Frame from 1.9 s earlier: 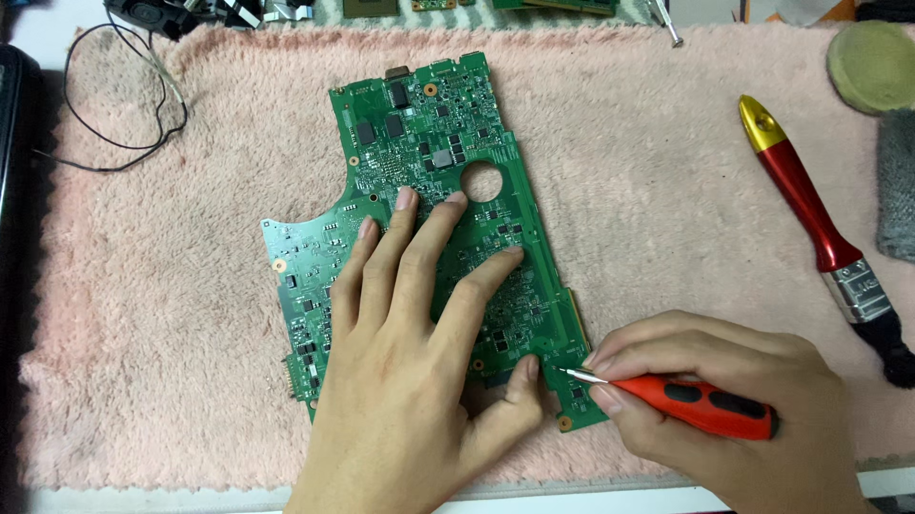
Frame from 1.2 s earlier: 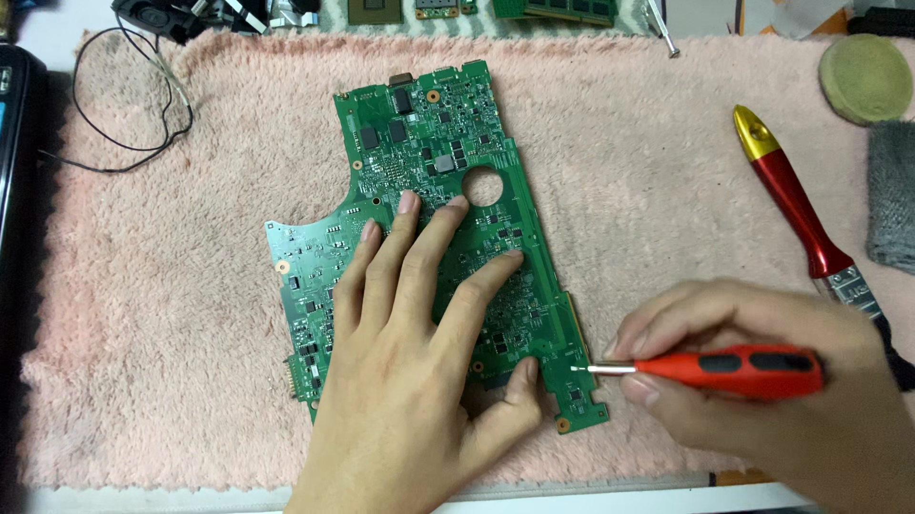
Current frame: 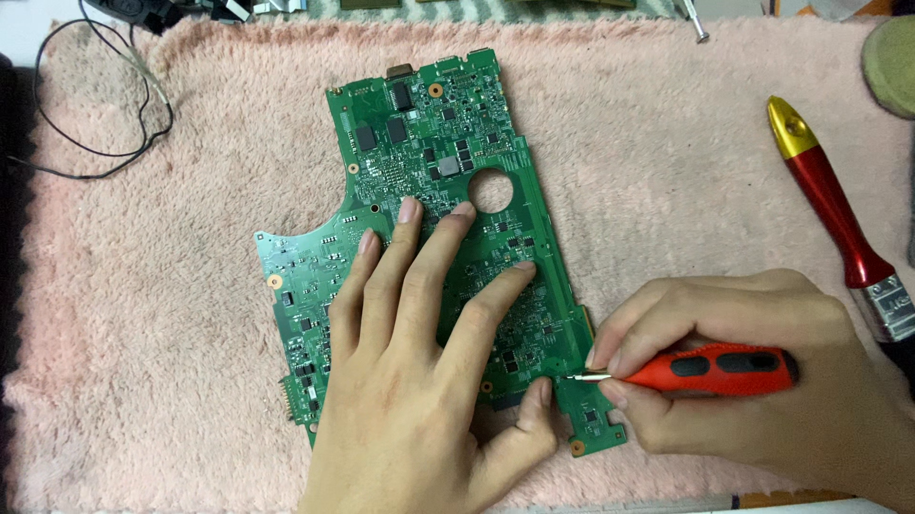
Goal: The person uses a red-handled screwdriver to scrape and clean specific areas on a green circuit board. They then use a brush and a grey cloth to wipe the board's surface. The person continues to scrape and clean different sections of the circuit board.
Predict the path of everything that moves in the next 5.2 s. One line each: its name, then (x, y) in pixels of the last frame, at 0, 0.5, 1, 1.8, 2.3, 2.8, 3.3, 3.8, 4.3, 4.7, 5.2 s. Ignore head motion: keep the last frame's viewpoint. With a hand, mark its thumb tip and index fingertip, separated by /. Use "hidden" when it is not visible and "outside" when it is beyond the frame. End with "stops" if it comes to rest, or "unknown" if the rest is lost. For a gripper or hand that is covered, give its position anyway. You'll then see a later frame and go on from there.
red-handled screwdriver: (689, 373) (686, 370) (687, 374) (688, 369) (708, 346) (693, 367) (696, 368) (694, 367) (785, 343) (829, 381) (820, 380)
left hand: (556, 387)/(529, 274) (554, 385)/(530, 271) (554, 385)/(531, 271) (558, 384)/(530, 271) (552, 387)/(524, 272) (548, 392)/(527, 272) (549, 390)/(525, 275) (552, 385)/(526, 273) (548, 392)/(525, 271) (546, 371)/(527, 283) (539, 508)/(524, 333)
right hand: (612, 397)/(621, 377) (605, 393)/(617, 378) (606, 401)/(617, 379) (603, 396)/(621, 376) (637, 368)/(642, 361) (606, 385)/(627, 373) (612, 382)/(624, 375) (607, 383)/(620, 373) (688, 364)/(707, 346) (741, 371)/(756, 357) (741, 370)/(752, 351)

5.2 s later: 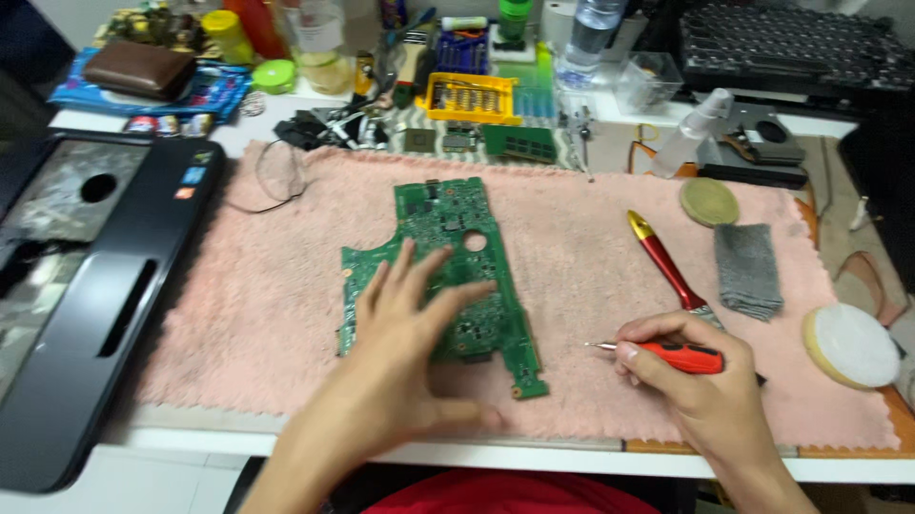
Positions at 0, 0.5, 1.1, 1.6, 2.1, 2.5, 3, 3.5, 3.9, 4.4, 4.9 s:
red-handled screwdriver: (665, 354) (666, 352) (690, 338) (658, 344) (612, 354) (432, 370) (439, 360) stops
green circuit board: (440, 283) (440, 283) (449, 285) (450, 281) (458, 274) stops
left hand: (494, 418)/(488, 287) (265, 276)/(295, 265) (329, 293)/(320, 246) (332, 294)/(318, 247) (346, 286)/(323, 238) (344, 285)/(322, 235) (342, 283)/(324, 237) (348, 282)/(328, 236) (348, 283)/(325, 236) (352, 284)/(328, 235) (357, 287)/(327, 233)
right hand: (623, 351)/(629, 340) (625, 347)/(628, 331) (692, 338)/(685, 330) unknown

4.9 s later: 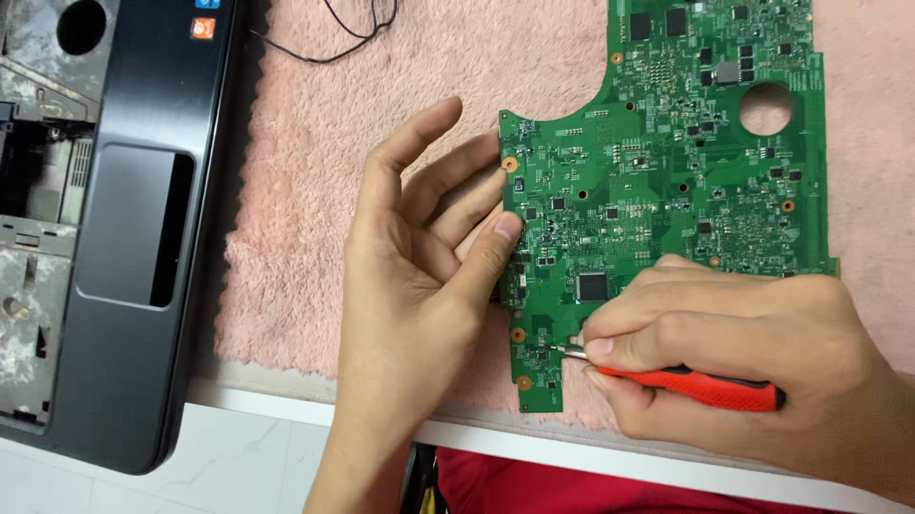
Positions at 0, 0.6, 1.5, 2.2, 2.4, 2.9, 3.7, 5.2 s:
red-handled screwdriver: (675, 380) (682, 376) (676, 376) (669, 375) (664, 376) (658, 378) (650, 378) (657, 398)
green circuit board: (663, 186) (664, 190) (649, 195) (639, 204) (636, 205) (655, 201) (644, 206) (639, 207)
right hand: (589, 393)/(601, 374) (599, 388)/(617, 383) (597, 387)/(604, 375) (594, 389)/(604, 375) (587, 390)/(596, 376) (591, 397)/(591, 379) (584, 393)/(590, 380) (578, 403)/(583, 390)

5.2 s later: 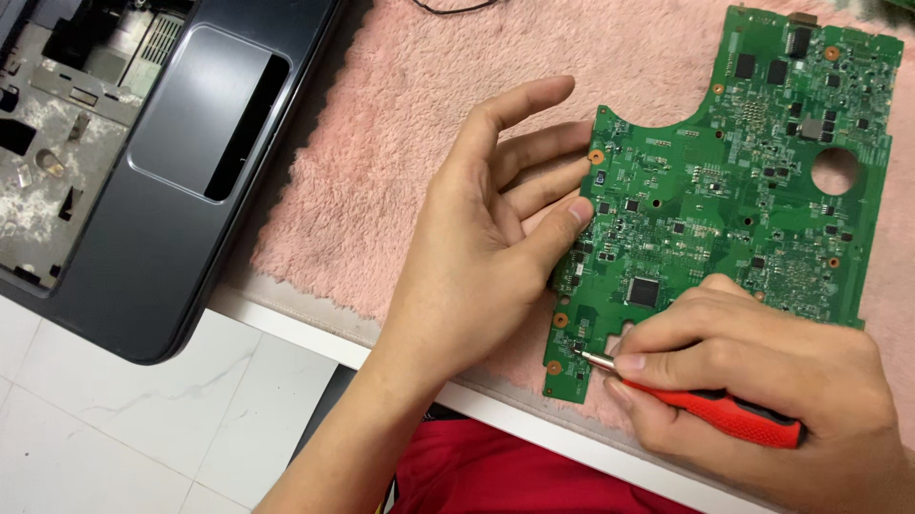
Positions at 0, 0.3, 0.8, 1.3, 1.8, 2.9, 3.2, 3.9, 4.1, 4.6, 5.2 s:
green circuit board: (728, 217) (724, 218) (724, 217) (747, 212) (746, 211) (740, 216) (738, 215) (746, 216) (754, 216) (748, 215) (740, 221)
right hand: (607, 393)/(620, 379) (611, 389)/(630, 379) (603, 383)/(624, 376) (610, 384)/(634, 383) (608, 395)/(633, 389) (607, 388)/(632, 388) (609, 388)/(631, 381) (607, 389)/(633, 390) (616, 400)/(637, 402) (625, 393)/(644, 383) (609, 405)/(625, 389)

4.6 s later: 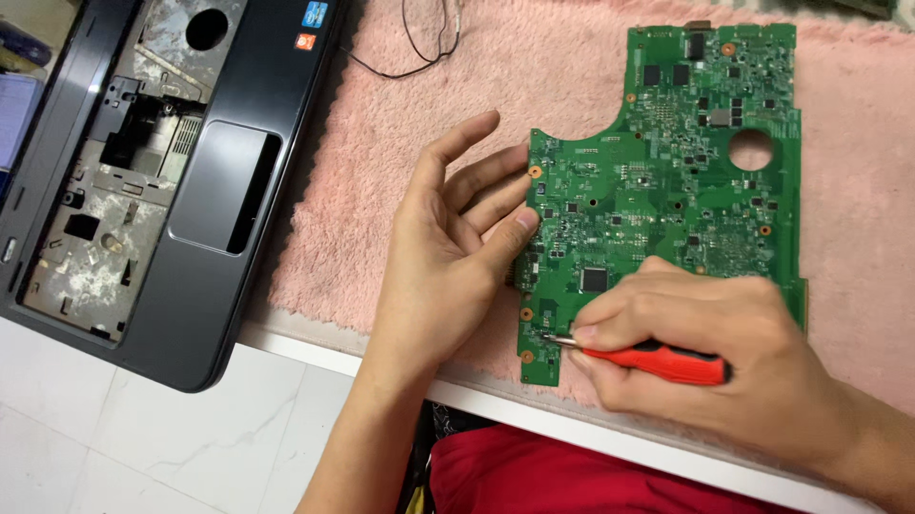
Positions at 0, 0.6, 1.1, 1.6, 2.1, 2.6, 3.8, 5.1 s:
red-handled screwdriver: (642, 357) (639, 369) (641, 367) (676, 338) outside outside outside outside
green circuit board: (661, 203) (654, 209) (654, 210) (650, 207) (662, 211) (686, 220) (863, 278) (715, 215)
left hand: (533, 214)/(492, 125) (533, 220)/(494, 123) (535, 221)/(493, 126) (530, 216)/(493, 126) (528, 213)/(483, 116) (536, 201)/(477, 104) (614, 243)/(558, 137) (567, 209)/(525, 129)
right hand: (579, 369)/(593, 358) (573, 383)/(580, 367) (577, 383)/(580, 365) (613, 359)/(618, 323) (905, 303)/outside (913, 379)/outside outside outside

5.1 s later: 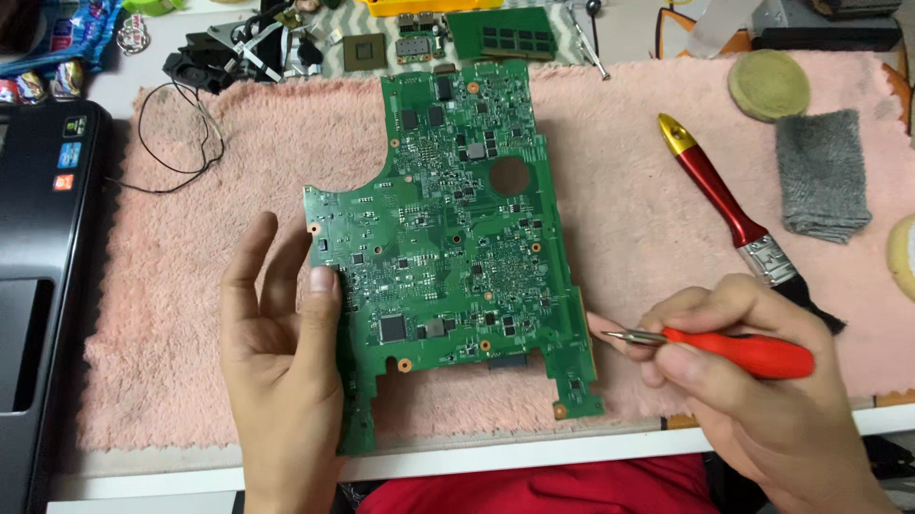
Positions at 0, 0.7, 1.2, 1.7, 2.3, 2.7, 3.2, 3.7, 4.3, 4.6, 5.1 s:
red-handled screwdriver: (715, 350) (700, 286) (584, 296) (570, 300) (557, 303) (556, 300) (552, 305) (553, 303) (556, 298) (581, 265) (667, 172)
left hand: (317, 280)/(271, 220) (416, 325)/(389, 242) (556, 416)/(490, 274) (559, 402)/(492, 274) (557, 403)/(489, 272) (554, 406)/(488, 273) (551, 404)/(490, 273) (551, 402)/(489, 274) (550, 406)/(489, 274) (553, 406)/(490, 275) (505, 400)/(426, 251)
right hand: (666, 362)/(687, 334) (622, 312)/(657, 302) (567, 320)/(548, 325) (555, 339)/(525, 262) (541, 345)/(519, 250) (537, 340)/(521, 243) (534, 348)/(515, 250) (535, 344)/(517, 247) (537, 341)/(518, 238) (554, 296)/(550, 200) (643, 171)/(644, 163)

